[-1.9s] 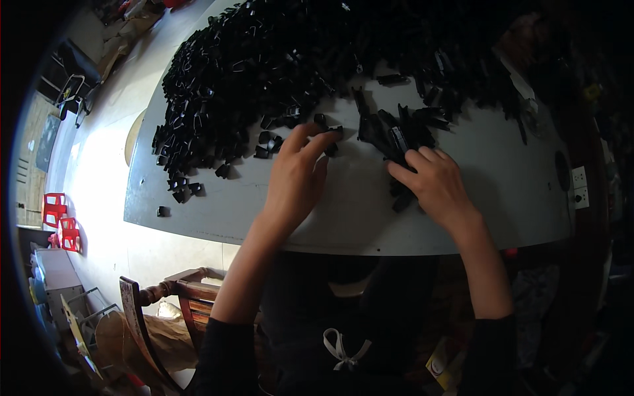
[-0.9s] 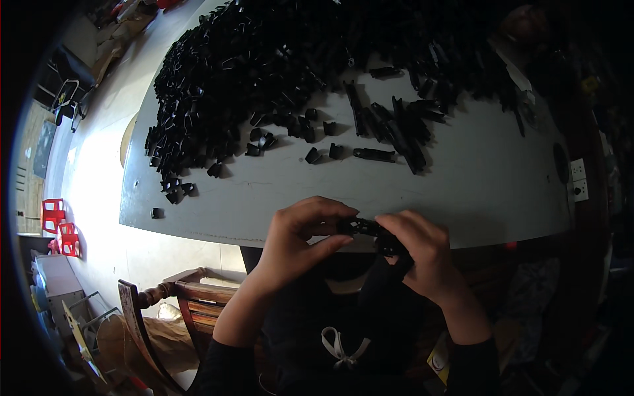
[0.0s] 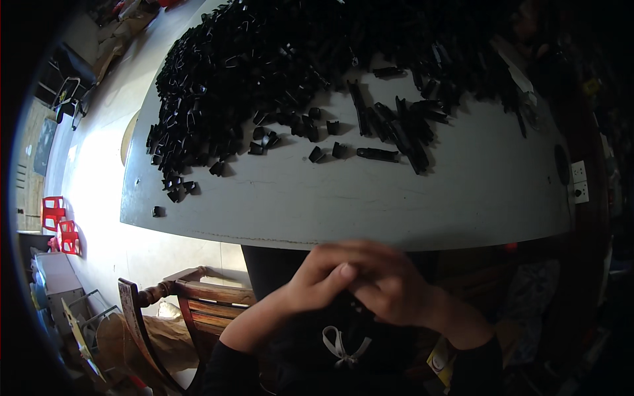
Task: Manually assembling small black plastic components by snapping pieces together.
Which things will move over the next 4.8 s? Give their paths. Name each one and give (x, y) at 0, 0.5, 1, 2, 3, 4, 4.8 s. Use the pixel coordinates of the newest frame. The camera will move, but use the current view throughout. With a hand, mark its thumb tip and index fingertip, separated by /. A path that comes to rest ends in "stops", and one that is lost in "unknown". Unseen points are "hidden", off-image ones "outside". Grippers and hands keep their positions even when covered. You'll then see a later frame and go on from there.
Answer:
long black plastic piece: (377, 154) (369, 180) (359, 233) hidden hidden hidden hidden
small black plastic clip: (317, 154) (317, 182) (335, 232) hidden hidden hidden hidden
small black plastic clip: (256, 148) (256, 148) (256, 148) (256, 148) (311, 221) hidden hidden
left hand: (349, 272)/(383, 262) (318, 192)/(319, 183) (336, 246)/(330, 240) (352, 291)/(363, 278) (311, 233)/(309, 227) (341, 272)/(358, 274) (339, 168)/(337, 155)
right hand: (355, 282)/(349, 278) (401, 186)/(386, 172) (381, 249)/(380, 225) (344, 302)/(332, 279) (396, 181)/(396, 166) (350, 289)/(349, 273) (376, 178)/(369, 174)

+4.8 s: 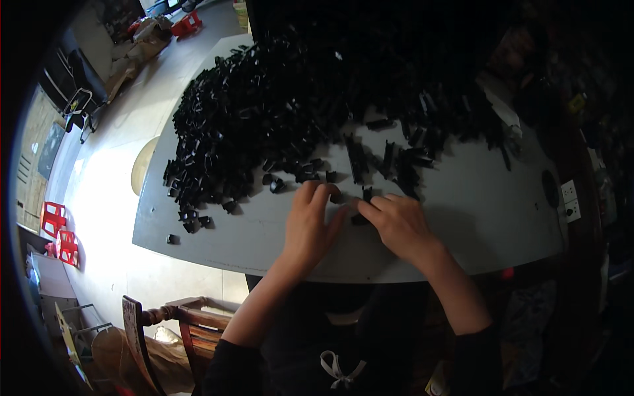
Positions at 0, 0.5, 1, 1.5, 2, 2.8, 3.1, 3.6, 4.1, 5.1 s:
small black plastic clip: (336, 195) (343, 240) (350, 272) hidden hidden hidden hidden hidden hidden hidden
long black plastic piece: (368, 200) (377, 244) (366, 274) hidden hidden hidden hidden hidden hidden hidden
long black plastic piece: (400, 203) (400, 203) (400, 203) (400, 203) (388, 229) hidden hidden hidden hidden hidden
small black plastic clip: (277, 185) (277, 185) (277, 185) (277, 185) (277, 185) (277, 185) (277, 185) (280, 187) (307, 222) (307, 222)
small black plastic clip: (267, 179) (267, 179) (267, 179) (267, 179) (267, 179) (267, 179) (267, 179) (277, 194) (287, 208) (343, 272)
long black plastic piece: (388, 157) (388, 157) (388, 157) (388, 157) (388, 157) (388, 157) (388, 157) (383, 187) (376, 223) (364, 273)
left hand: (338, 209)/(336, 197) (334, 251)/(335, 246) (346, 282)/(344, 278) (347, 234)/(347, 226) (320, 215)/(316, 209) (344, 274)/(366, 278) (335, 273)/(365, 274) (275, 195)/(274, 183) (293, 214)/(290, 201) (343, 281)/(350, 258)
right hand: (371, 217)/(364, 213) (377, 251)/(378, 239) (371, 285)/(367, 270) (376, 271)/(373, 257) (399, 241)/(393, 223) (373, 297)/(356, 284) (350, 294)/(339, 284) (387, 181)/(390, 172) (379, 234)/(384, 217) (377, 288)/(376, 264)

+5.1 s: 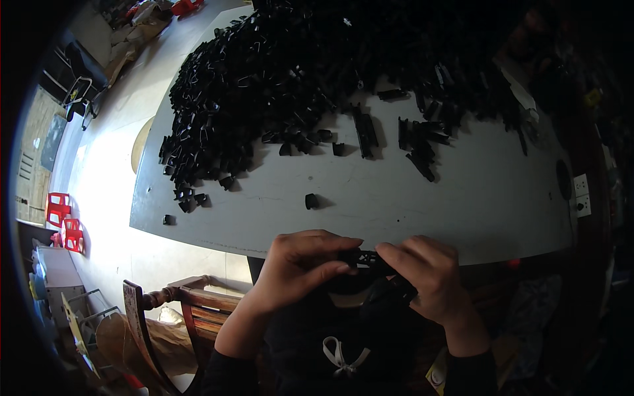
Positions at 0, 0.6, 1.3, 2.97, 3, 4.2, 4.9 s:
small black plastic clip: (339, 149) (339, 149) (339, 149) (339, 149) (339, 149) (333, 224) (346, 275)
long black plastic piece: hidden hidden (376, 148) (376, 148) (376, 148) (358, 193) (359, 197)
left hand: (347, 266)/(356, 242) (330, 293)/(375, 299) (318, 205)/(306, 190) (327, 261)/(370, 250) (330, 266)/(378, 259) (332, 239)/(333, 231) (342, 283)/(338, 279)
right hand: (383, 274)/(384, 249) (342, 305)/(340, 300) (409, 227)/(408, 207) (348, 287)/(357, 282) (346, 289)/(352, 285) (375, 202)/(371, 192) (359, 273)/(374, 275)

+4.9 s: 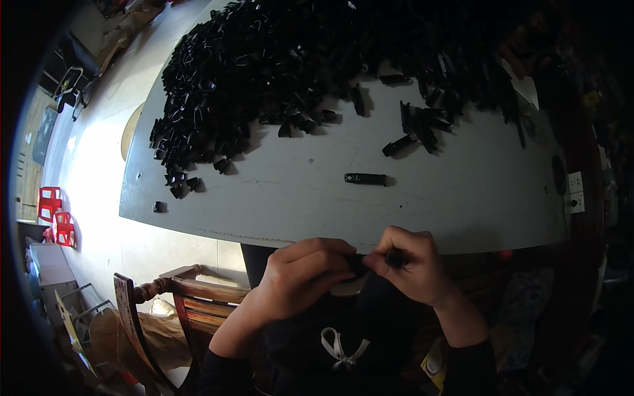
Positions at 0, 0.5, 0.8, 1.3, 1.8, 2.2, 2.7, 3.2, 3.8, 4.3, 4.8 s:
long black plastic piece: (366, 179) (366, 179) (366, 179) (366, 179) (364, 187) (360, 240) (356, 259) (363, 258) hidden hidden hidden
small black plastic clip: (284, 131) (284, 131) (284, 131) (283, 132) (319, 204) (333, 234) (337, 258) (344, 258) hidden hidden hidden
long black plastic piece: (358, 100) (358, 100) (358, 100) (358, 100) (358, 100) (358, 100) (358, 100) (358, 100) (358, 100) (367, 140) (378, 201)
left hand: (346, 271)/(342, 267) (308, 238)/(375, 239) (317, 246)/(373, 233) (284, 135)/(277, 131) (318, 216)/(312, 203) (332, 251)/(324, 241) (334, 268)/(328, 263) (339, 270)/(333, 266) (356, 282)/(383, 287) (313, 136)/(308, 133) (337, 213)/(336, 207)
right hand: (363, 261)/(379, 262) (337, 286)/(345, 282) (333, 280)/(347, 253) (404, 163)/(402, 148) (375, 195)/(375, 179) (363, 251)/(369, 233) (366, 268)/(370, 248) (375, 274)/(381, 251) (341, 290)/(332, 275) (384, 109)/(363, 103) (379, 235)/(385, 200)

